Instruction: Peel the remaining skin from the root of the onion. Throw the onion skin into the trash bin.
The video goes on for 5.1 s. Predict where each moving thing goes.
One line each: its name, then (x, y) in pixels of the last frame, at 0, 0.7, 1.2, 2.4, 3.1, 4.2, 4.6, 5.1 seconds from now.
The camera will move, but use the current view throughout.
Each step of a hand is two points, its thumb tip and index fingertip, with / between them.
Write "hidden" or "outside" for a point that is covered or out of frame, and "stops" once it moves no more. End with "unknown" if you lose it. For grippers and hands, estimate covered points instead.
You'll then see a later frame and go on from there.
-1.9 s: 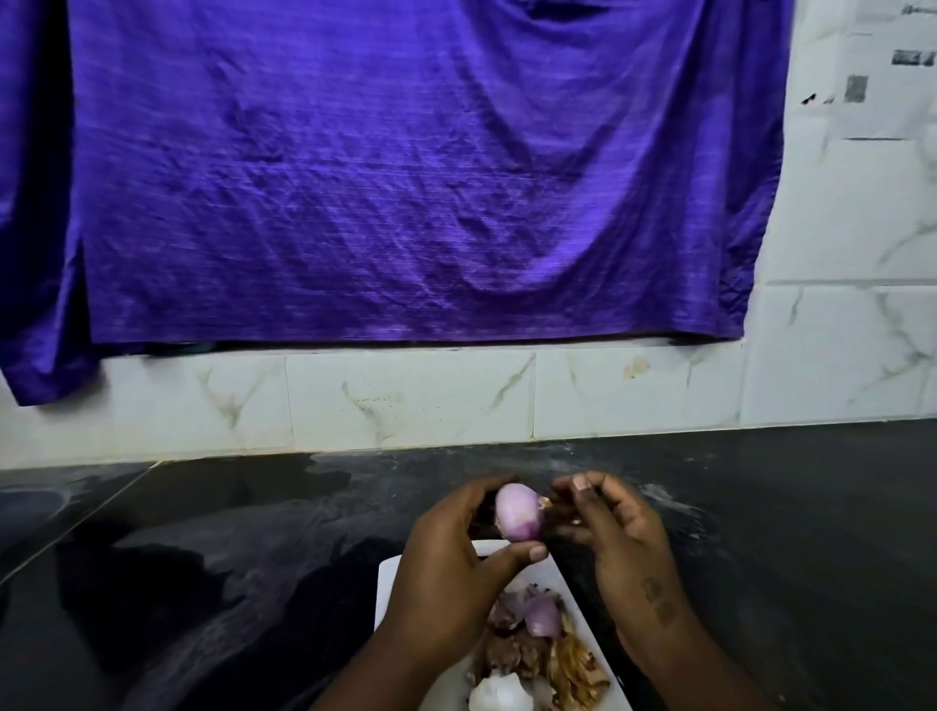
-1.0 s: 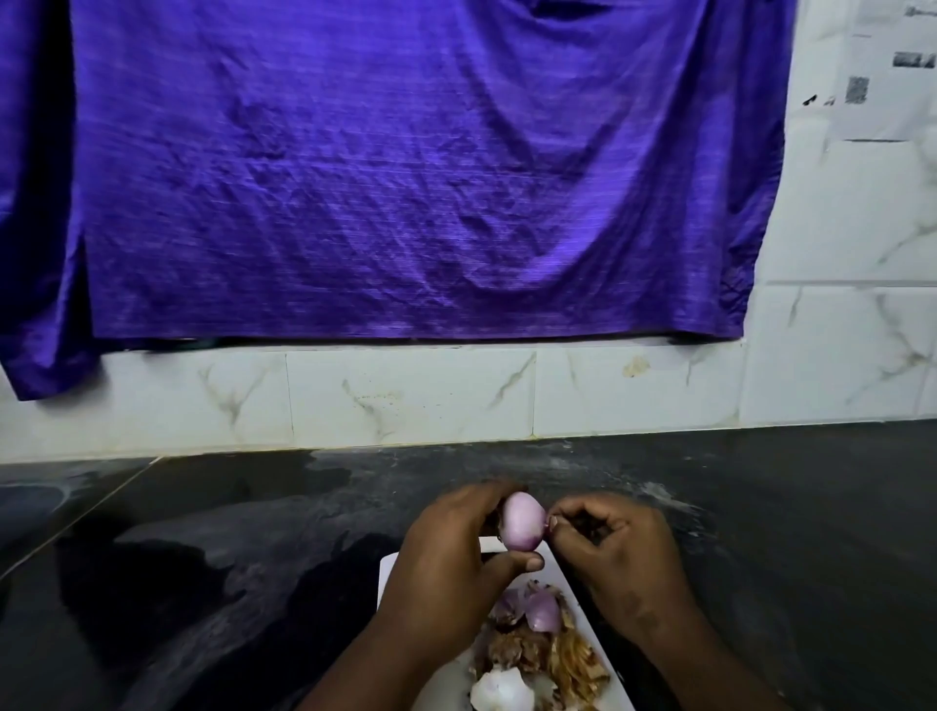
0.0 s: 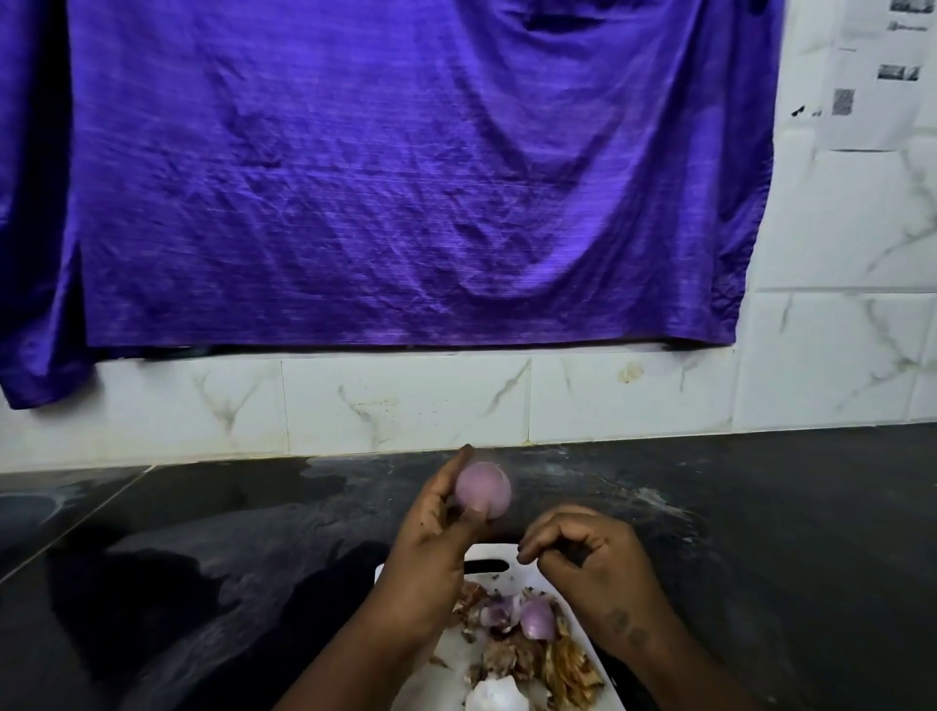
peeled red onion: (483, 490) (486, 525) (498, 549) (501, 541) (484, 514) (528, 518) (544, 530) (556, 523)
pile of onion skins: (524, 652) (524, 652) (524, 652) (524, 652) (524, 652) (524, 652) (524, 652) (556, 668)
left hand: (492, 494)/(476, 449) (460, 480)/(491, 503) (488, 497)/(498, 538) (479, 491)/(512, 523) (463, 484)/(490, 498) (446, 478)/(461, 503) (476, 570)/(451, 568) (589, 608)/(504, 541)
right hand: (551, 556)/(524, 556) (528, 536)/(514, 514) (524, 543)/(510, 522) (534, 524)/(519, 506) (542, 525)/(531, 512) (530, 527)/(520, 503) (562, 511)/(538, 516) (578, 505)/(551, 514)

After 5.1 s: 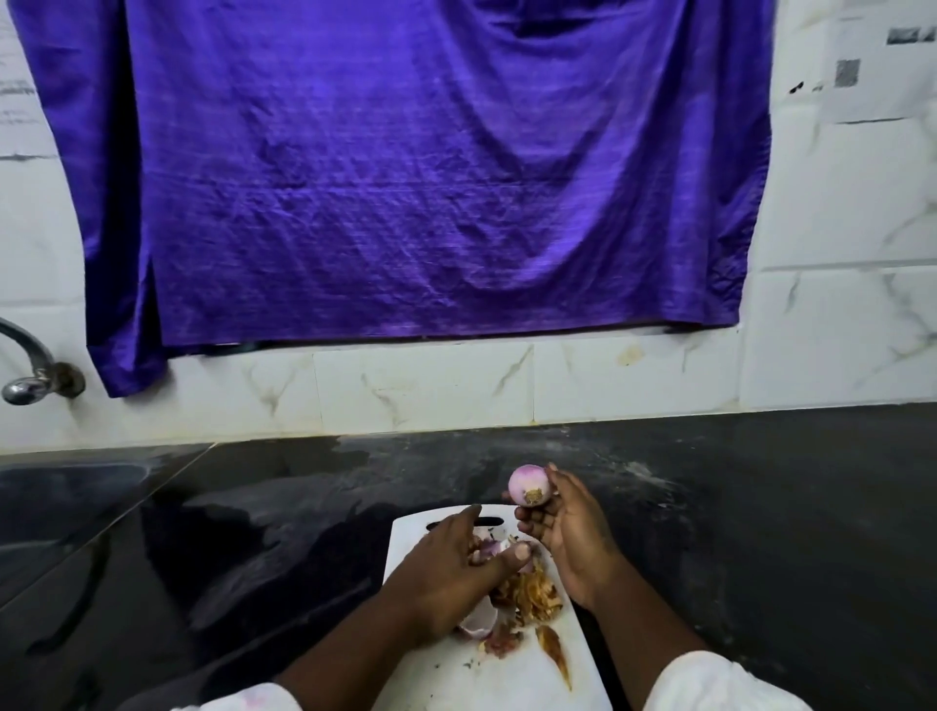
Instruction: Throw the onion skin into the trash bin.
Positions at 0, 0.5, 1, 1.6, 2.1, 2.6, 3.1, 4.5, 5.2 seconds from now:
peeled red onion: (530, 485) (530, 485) (533, 484) (525, 484) (413, 519) outside outside (561, 530) (579, 538)
pile of onion skins: (509, 591) (531, 580) (544, 588) (459, 569) (362, 546) outside outside hidden hidden
left hand: (531, 543)/(484, 499) (587, 610)/(536, 542) (573, 598)/(545, 550) (546, 576)/(530, 565) (384, 543)/(368, 584) outside outside (509, 632)/(430, 541) (557, 659)/(574, 620)
right hand: (547, 470)/(528, 478) (539, 470)/(528, 471) (540, 475)/(531, 467) (517, 506)/(522, 461) (414, 541)/(417, 491) outside outside (548, 525)/(555, 510) (576, 531)/(579, 517)

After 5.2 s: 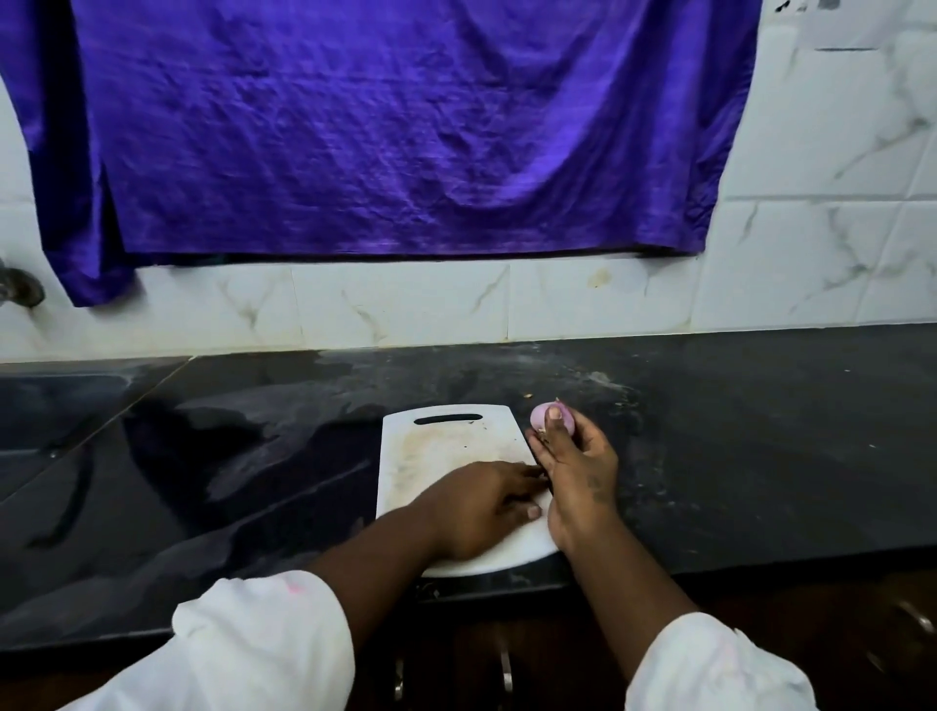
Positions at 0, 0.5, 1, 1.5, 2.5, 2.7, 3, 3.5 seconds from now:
peeled red onion: (552, 419) (542, 422) (392, 488) outside outside outside (139, 611) (465, 427)
left hand: (531, 506)/(545, 482) (467, 525)/(489, 518) (307, 656)/(322, 646) outside outside outside (118, 650)/(108, 600) (455, 438)/(458, 419)
right hand: (550, 413)/(552, 404) (536, 415)/(540, 406) (383, 490)/(384, 475) outside outside outside (121, 646)/(149, 571) (474, 430)/(478, 407)

